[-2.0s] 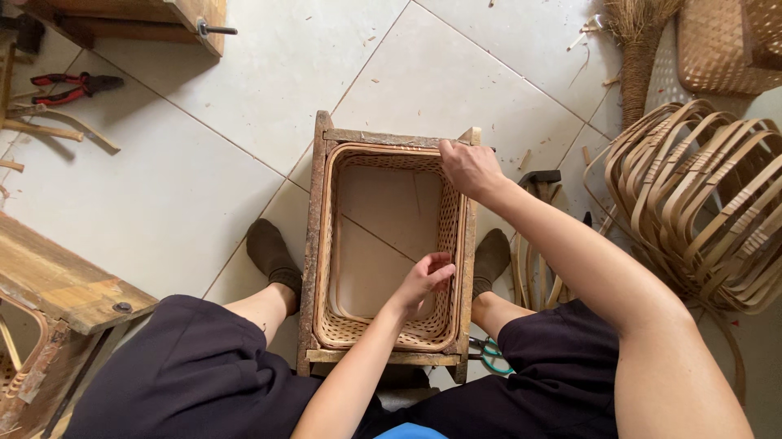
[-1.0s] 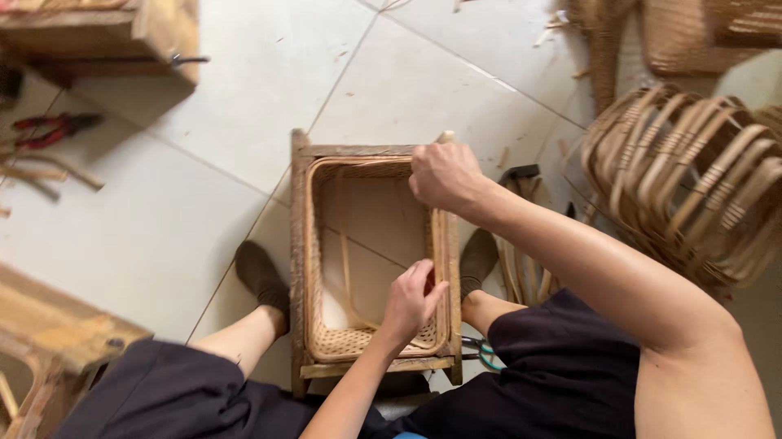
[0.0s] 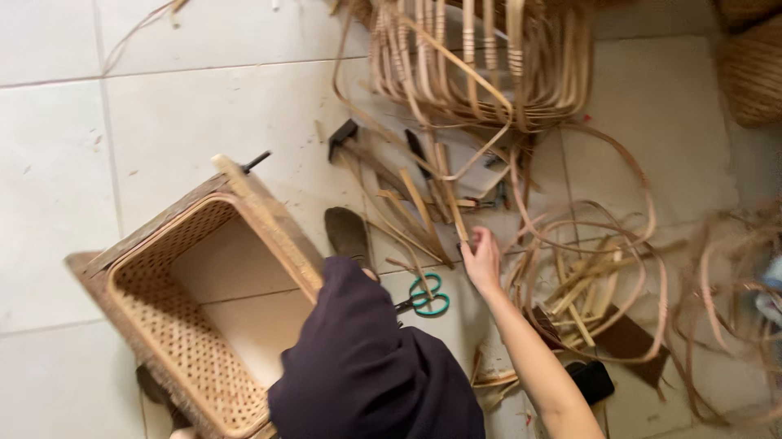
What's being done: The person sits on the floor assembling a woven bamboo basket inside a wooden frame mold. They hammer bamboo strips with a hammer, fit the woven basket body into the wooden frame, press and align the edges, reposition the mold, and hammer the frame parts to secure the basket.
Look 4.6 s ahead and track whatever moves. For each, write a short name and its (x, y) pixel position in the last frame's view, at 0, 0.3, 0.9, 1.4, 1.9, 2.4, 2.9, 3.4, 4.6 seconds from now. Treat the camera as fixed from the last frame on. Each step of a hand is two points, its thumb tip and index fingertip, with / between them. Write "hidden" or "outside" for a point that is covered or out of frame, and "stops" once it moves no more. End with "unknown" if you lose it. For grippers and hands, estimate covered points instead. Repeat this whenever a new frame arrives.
woven bamboo basket: (214, 311) (214, 311) (252, 316) (248, 321) (252, 316) (241, 307) (248, 303) (266, 312) (264, 336)
wooden frame mold: (214, 311) (214, 311) (249, 314) (245, 316) (249, 310) (239, 300) (247, 294) (264, 305) (261, 333)
wooden end panel: (156, 226) (156, 226) (194, 231) (199, 245) (207, 230) (206, 228) (218, 223) (223, 226) (214, 251)
black metal socket wrench: (466, 250) (476, 258) (323, 163) (294, 189) (319, 167) (347, 142) hidden hidden (314, 158)
left hand: (337, 395)/(333, 370) (299, 339)/(298, 311) (140, 264)/(152, 278) (150, 285)/(165, 296) (169, 268)/(184, 278) (168, 263)/(182, 275) (152, 253)/(143, 255) (152, 258)/(154, 261) (130, 275)/(93, 274)
right hand: (460, 238)/(474, 225) (466, 261)/(469, 244) (323, 171)/(314, 154) (300, 196)/(300, 191) (316, 186)/(321, 175) (313, 187)/(316, 158) (323, 142)/(324, 146) (304, 148)/(301, 152) (280, 170)/(278, 171)

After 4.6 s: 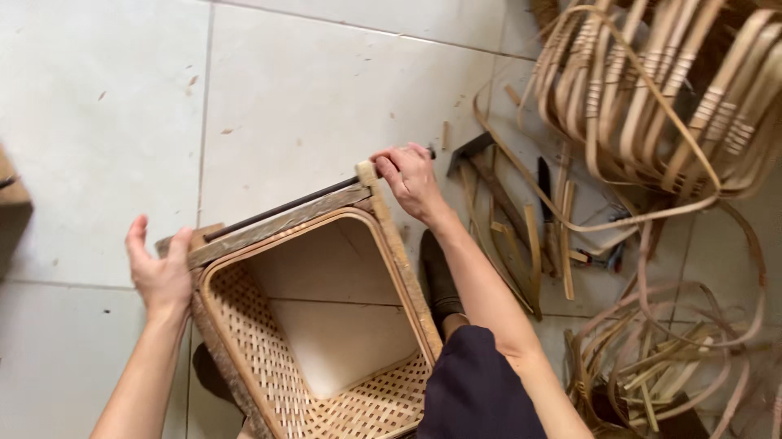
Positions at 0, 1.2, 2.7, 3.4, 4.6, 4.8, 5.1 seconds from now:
woven bamboo basket: (318, 332) (302, 331) (335, 337) (254, 182) stops
wooden frame mold: (315, 327) (300, 325) (334, 335) (255, 187) stops
wooden end panel: (279, 226) (262, 225) (276, 225) (181, 46) stops
black metal socket wrench: (418, 155) (423, 149) hidden (446, 195) (412, 270) (417, 267) (437, 260)
left hand: (185, 230)/(143, 217) (164, 230)/(117, 219) (297, 375)/(270, 343) (237, 321)/(219, 280) (229, 359)/(232, 349) (229, 359)/(233, 349) (232, 352)/(233, 341)
right hand: (379, 159)/(372, 157) (361, 154)/(356, 133) (418, 298)/(425, 228) (432, 207)/(429, 187) (412, 291)/(419, 280) (404, 264)/(395, 252) (421, 290)/(409, 267)

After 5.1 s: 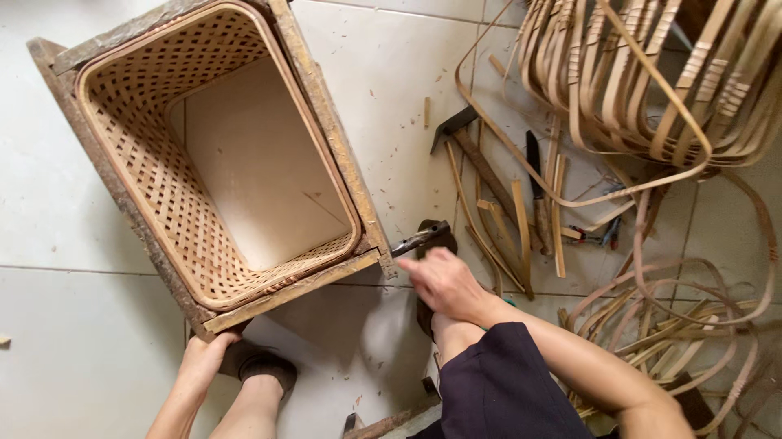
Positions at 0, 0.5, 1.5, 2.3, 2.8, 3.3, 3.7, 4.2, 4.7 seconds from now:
black metal socket wrench: (422, 238) (423, 238) (414, 243) (495, 285) stops
left hand: (235, 335)/(237, 326) (227, 322)/(207, 313) (218, 320)/(209, 315) (226, 325)/(230, 316) (271, 305)/(265, 311) (272, 305)/(266, 315) (241, 292)/(243, 297) unknown
right hand: (413, 270)/(398, 247) (393, 247)/(386, 224) (424, 246)/(410, 229) (409, 236)/(392, 235) (685, 369)/(628, 318) (604, 388)/(577, 362) (392, 238)/(389, 226) (400, 228)/(394, 225) (400, 229)/(392, 222)

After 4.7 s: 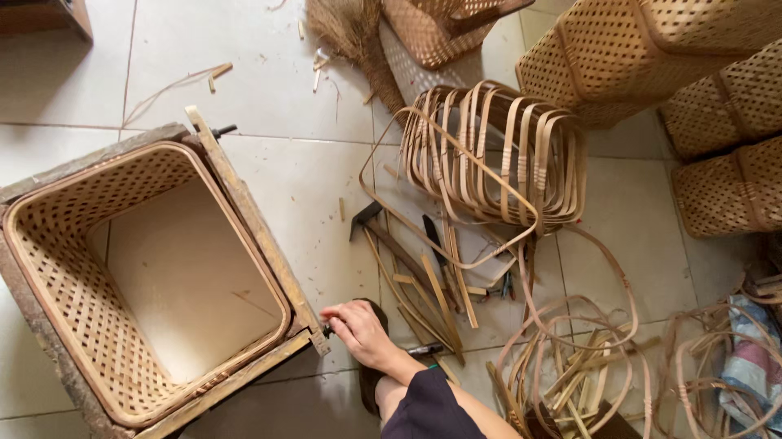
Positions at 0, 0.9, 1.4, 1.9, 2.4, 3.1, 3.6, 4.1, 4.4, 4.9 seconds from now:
woven bamboo basket: (147, 283) (153, 278) (167, 275) (175, 287) (175, 287) (191, 268) (199, 276) (209, 269) (202, 271) (166, 278)
wooden frame mold: (149, 287) (153, 280) (169, 277) (180, 291) (180, 291) (186, 302) (180, 312) stops
wooden end panel: (92, 160) (91, 168) (95, 168) (104, 181) stops
left hand: (160, 414)/(161, 412) outside outside/(171, 418) outside/(118, 421) outside/(178, 436) (254, 324)/(247, 317) (163, 321)/(89, 303) (166, 329)/(122, 300) (149, 331)/(104, 304) (100, 367)/(68, 331)
right hand: (334, 320)/(326, 315) (323, 363)/(318, 300) (342, 339)/(337, 291) (346, 333)/(337, 307) (337, 343)/(332, 296) (330, 315)/(325, 273) (300, 285)/(303, 240) (311, 270)/(297, 221) (303, 271)/(290, 221) (397, 293)/(392, 277)

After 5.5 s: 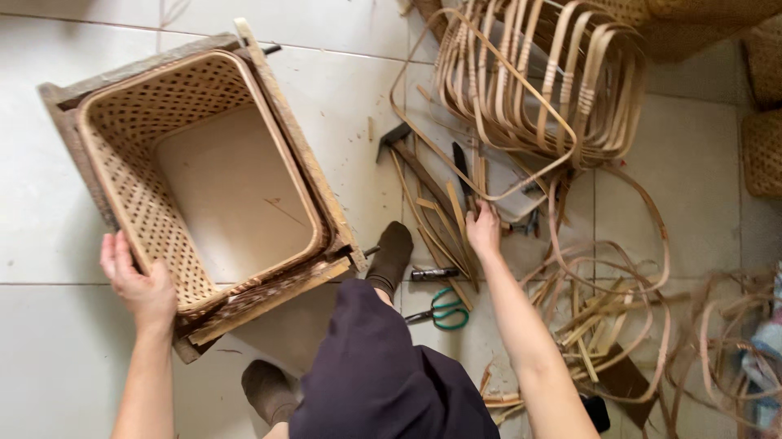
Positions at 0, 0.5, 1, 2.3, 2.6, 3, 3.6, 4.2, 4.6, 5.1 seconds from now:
woven bamboo basket: (202, 183) (247, 180) (257, 181) (263, 185) (248, 186) (247, 189) (244, 188) (246, 182) (248, 191) (229, 181)
wooden end panel: (147, 66) (147, 66) (147, 66) (147, 66) (147, 66) (147, 66) (147, 66) (146, 58) (138, 55) (106, 42)
black-bladed knife: (467, 185) (517, 227) (215, 38) (308, 36) (429, 174) (417, 194) stops
left hand: (153, 261)/(123, 232) (204, 254)/(172, 225) (223, 252)/(189, 223) (221, 257)/(187, 230) (302, 258)/(285, 233) (333, 275)/(332, 256) (201, 241)/(138, 218) (194, 257)/(157, 219) (204, 271)/(161, 235) (185, 265)/(146, 223)
right hand: (468, 207)/(477, 193) (524, 244)/(523, 229) (260, 50)/(230, 32) (338, 62)/(318, 28) (436, 203)/(435, 174) (401, 286)/(387, 239) (412, 267)/(392, 233) (347, 196)/(333, 147) (349, 210)/(327, 156) (337, 194)/(312, 140)

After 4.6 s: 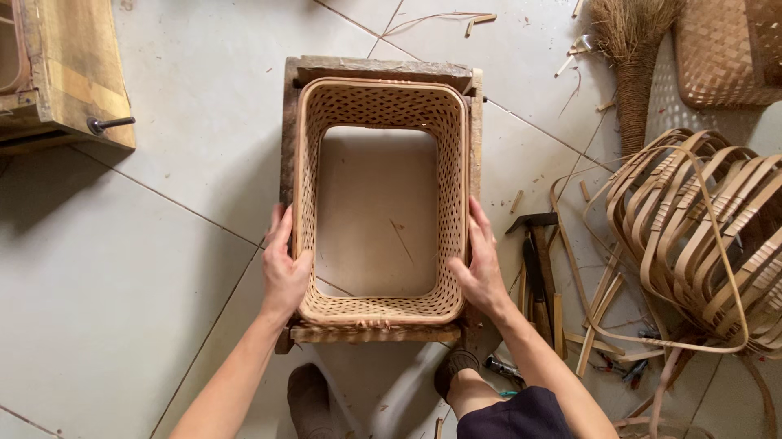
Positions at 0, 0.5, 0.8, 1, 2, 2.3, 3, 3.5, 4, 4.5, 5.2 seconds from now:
woven bamboo basket: (380, 202) (376, 191) (380, 206) (387, 208) (394, 199) (393, 207) (404, 223) (419, 223) (424, 227) (422, 227) (430, 221)
wooden end panel: (382, 68) (376, 54) (376, 57) (378, 55) (384, 33) (389, 45) (406, 46) (418, 29) (394, 33) (399, 46) (385, 73)
left hand: (305, 250)/(290, 204) (301, 243)/(289, 191) (304, 260)/(289, 209) (308, 262)/(293, 209) (318, 259)/(307, 199) (317, 268)/(306, 208) (317, 300)/(303, 241) (325, 302)/(313, 244) (327, 310)/(309, 257) (322, 313)/(302, 264) (327, 317)/(309, 265)
right hand: (456, 263)/(463, 206) (462, 249)/(466, 190) (459, 267)/(471, 209) (466, 270)/(477, 210) (506, 191)/(516, 143) (443, 35)/outside (431, 44)/(426, 20) (440, 22)/outside (432, 26)/outside (440, 47)/(434, 8) (432, 82)/(422, 57)

